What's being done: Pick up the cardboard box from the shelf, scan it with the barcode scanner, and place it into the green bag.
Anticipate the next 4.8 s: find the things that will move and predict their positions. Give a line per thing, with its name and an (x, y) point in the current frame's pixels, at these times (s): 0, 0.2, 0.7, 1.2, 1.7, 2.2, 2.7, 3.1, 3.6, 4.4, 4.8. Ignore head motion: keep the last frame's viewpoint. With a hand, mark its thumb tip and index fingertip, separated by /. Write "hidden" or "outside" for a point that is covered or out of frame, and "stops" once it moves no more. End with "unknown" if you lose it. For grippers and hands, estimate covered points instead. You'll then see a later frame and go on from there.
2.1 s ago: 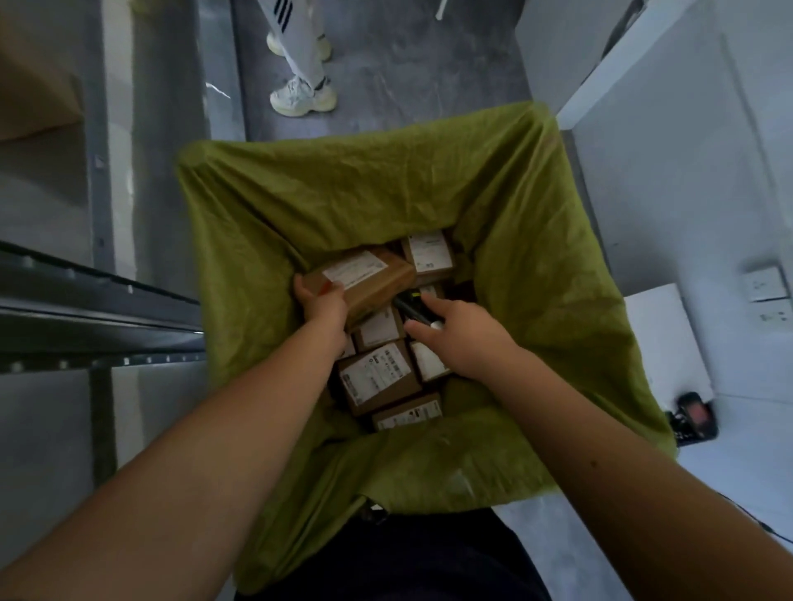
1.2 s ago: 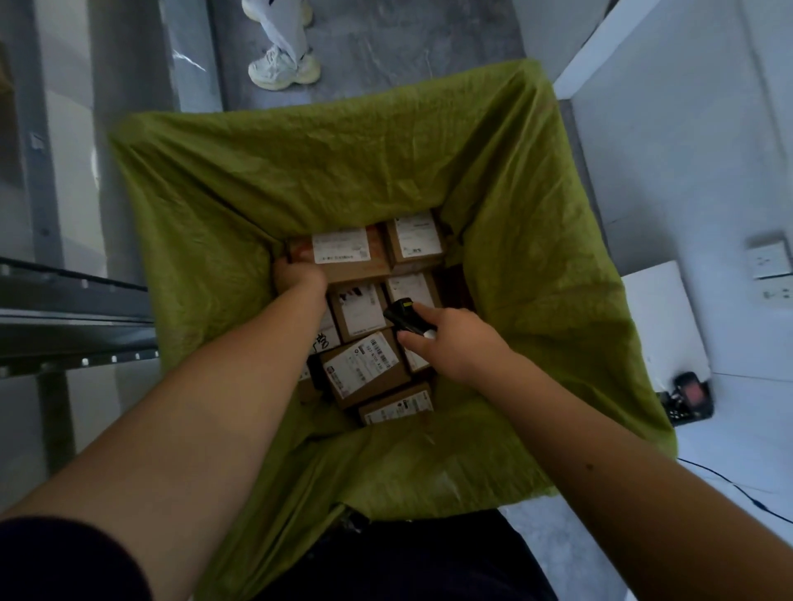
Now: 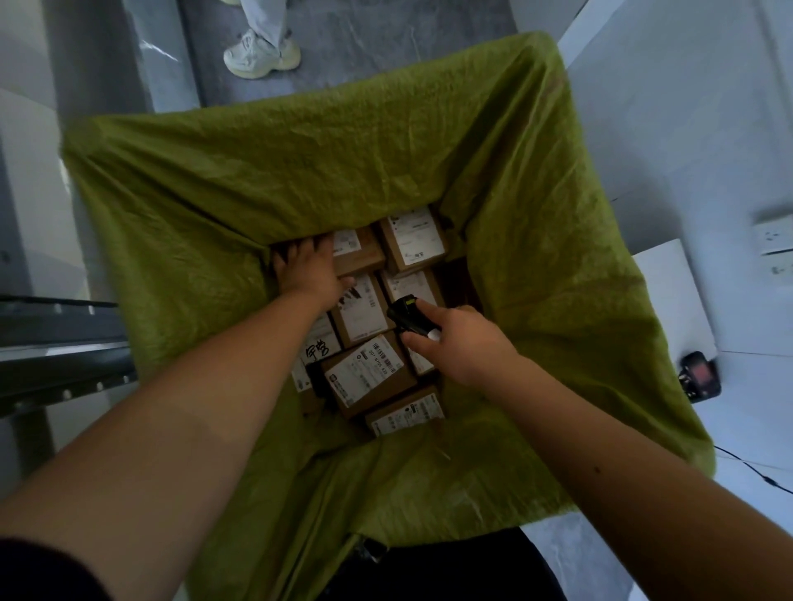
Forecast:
black barcode scanner: (413, 316) (413, 321) (432, 327) (425, 335) outside outside hidden hidden hidden hidden hidden
left hand: (353, 279)/(327, 232) (343, 284)/(336, 227) (365, 312)/(352, 247) (379, 359)/(318, 281) outside unknown
right hand: (405, 331)/(422, 293) (406, 335)/(423, 297) (423, 344)/(441, 303) (425, 359)/(427, 293) outside outside unknown

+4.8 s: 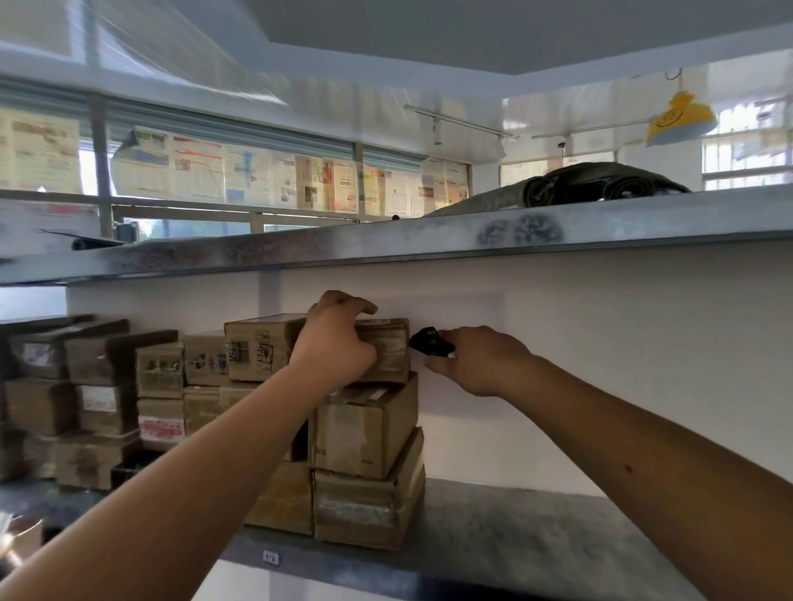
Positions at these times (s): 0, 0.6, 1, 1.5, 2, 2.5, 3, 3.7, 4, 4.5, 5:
black barcode scanner: (431, 343) (452, 350) (456, 338) (479, 393) outside hidden hidden hidden hidden hidden hidden
cardboard box marked 7786: (375, 349) (391, 356) (394, 333) (399, 370) outside hidden hidden hidden hidden hidden hidden
left hand: (367, 346)/(373, 306) (405, 330)/(376, 309) (402, 347)/(369, 277) (434, 410)/(373, 285) outside/(114, 596) unknown
right hand: (420, 356)/(435, 331) (438, 362)/(448, 340) (444, 349)/(456, 325) (466, 409)/(472, 369) outside unknown

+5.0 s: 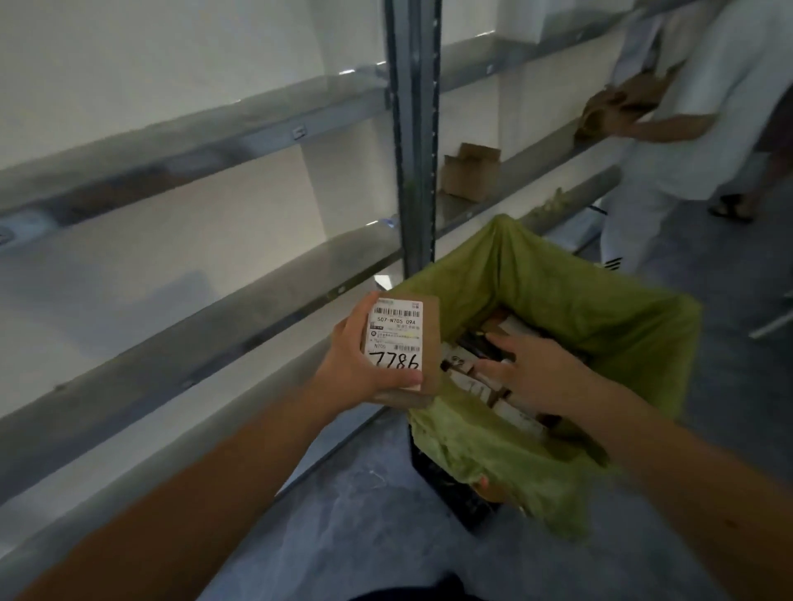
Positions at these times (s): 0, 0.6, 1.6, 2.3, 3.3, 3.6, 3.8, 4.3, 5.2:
black barcode scanner: (488, 346) (573, 342) (577, 391) (579, 393) (498, 317) (399, 294) (309, 279) outside outside
cardboard box marked 7786: (401, 348) (509, 306) (543, 396) (545, 396) (553, 398) (557, 399) (561, 399) hidden hidden
left hand: (424, 380)/(388, 291) (516, 337)/(500, 279) (543, 392)/(544, 365) (537, 398)/(534, 376) (453, 322)/(439, 280) (347, 329)/(315, 279) (249, 347)/(200, 294) outside outside
right hand: (475, 358)/(486, 331) (565, 343)/(582, 336) (567, 381)/(600, 403) (568, 384)/(601, 403) (494, 325)/(505, 300) (404, 305)/(395, 269) (312, 295)/(299, 258) outside outside

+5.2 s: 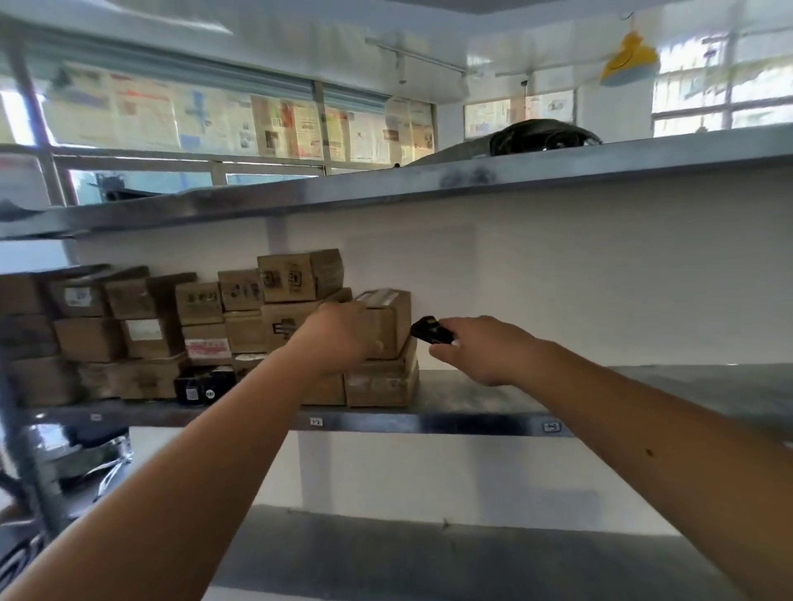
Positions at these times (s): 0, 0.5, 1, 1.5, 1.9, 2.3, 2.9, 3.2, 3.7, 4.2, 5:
black barcode scanner: (432, 331) (431, 295) (431, 309) (436, 306) (460, 350) (508, 468) outside outside outside outside outside
taped cardboard box with narrow barcode label: (382, 322) (372, 328) (378, 331) (384, 312) (404, 342) (427, 431) (439, 504) (460, 513) (527, 564) outside outside
left hand: (379, 342)/(370, 326) (391, 287)/(374, 287) (402, 298)/(382, 300) (405, 305)/(373, 265) (415, 350)/(379, 296) (440, 475)/(394, 395) (480, 587)/(441, 493) (514, 600)/(479, 506) outside/(562, 561) outside outside
right hand: (432, 343)/(435, 329) (430, 303)/(430, 290) (432, 316)/(431, 305) (434, 313)/(432, 301) (455, 359)/(455, 339) (507, 478)/(503, 443) outside outside outside outside outside

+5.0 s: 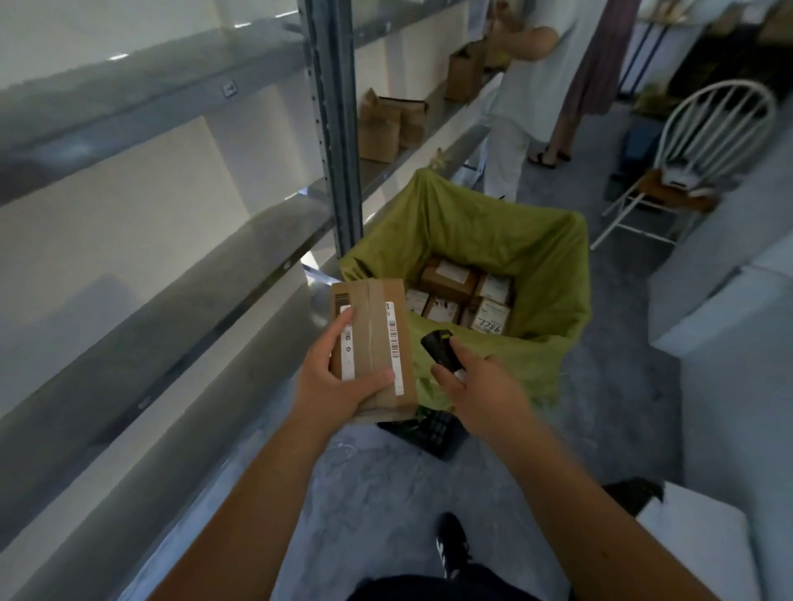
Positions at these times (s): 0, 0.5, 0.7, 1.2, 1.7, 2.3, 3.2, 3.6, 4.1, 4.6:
black barcode scanner: (442, 352) (499, 322) (506, 284) (506, 263) (501, 280) (501, 296) (493, 295) (487, 294) (469, 270) (441, 269)
taped cardboard box with narrow barcode label: (373, 348) (433, 302) (449, 269) (456, 254) (458, 295) (453, 301) (453, 299) (456, 291) (459, 275) (459, 275)
left hand: (397, 377)/(355, 309) (443, 326)/(422, 267) (455, 287)/(436, 240) (463, 263)/(447, 232) (464, 300)/(457, 278) (464, 323)/(439, 288) (457, 314)/(446, 285) (448, 303)/(448, 275) (438, 274)/(440, 246) (416, 284)/(395, 248)
right hand: (435, 363)/(454, 332) (489, 327)/(513, 309) (501, 289)/(520, 275) (500, 264)/(515, 260) (493, 275)/(512, 284) (494, 292)/(512, 301) (487, 292)/(505, 298) (480, 296)/(500, 291) (464, 275)/(484, 263) (442, 278)/(449, 258)

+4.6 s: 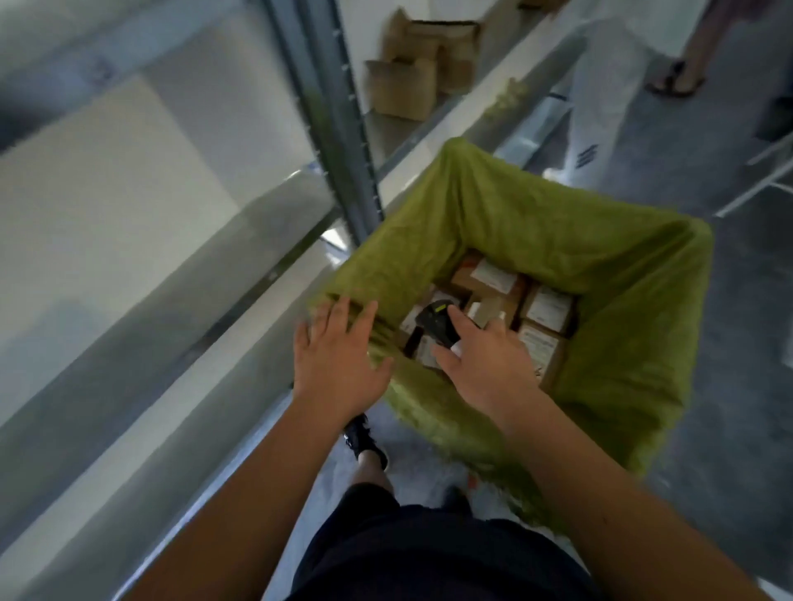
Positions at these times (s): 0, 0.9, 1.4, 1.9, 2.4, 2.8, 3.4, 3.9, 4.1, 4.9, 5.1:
black barcode scanner: (439, 323) outside hidden hidden hidden hidden hidden hidden hidden hidden hidden
right hand: (436, 342)/(454, 302) outside unknown

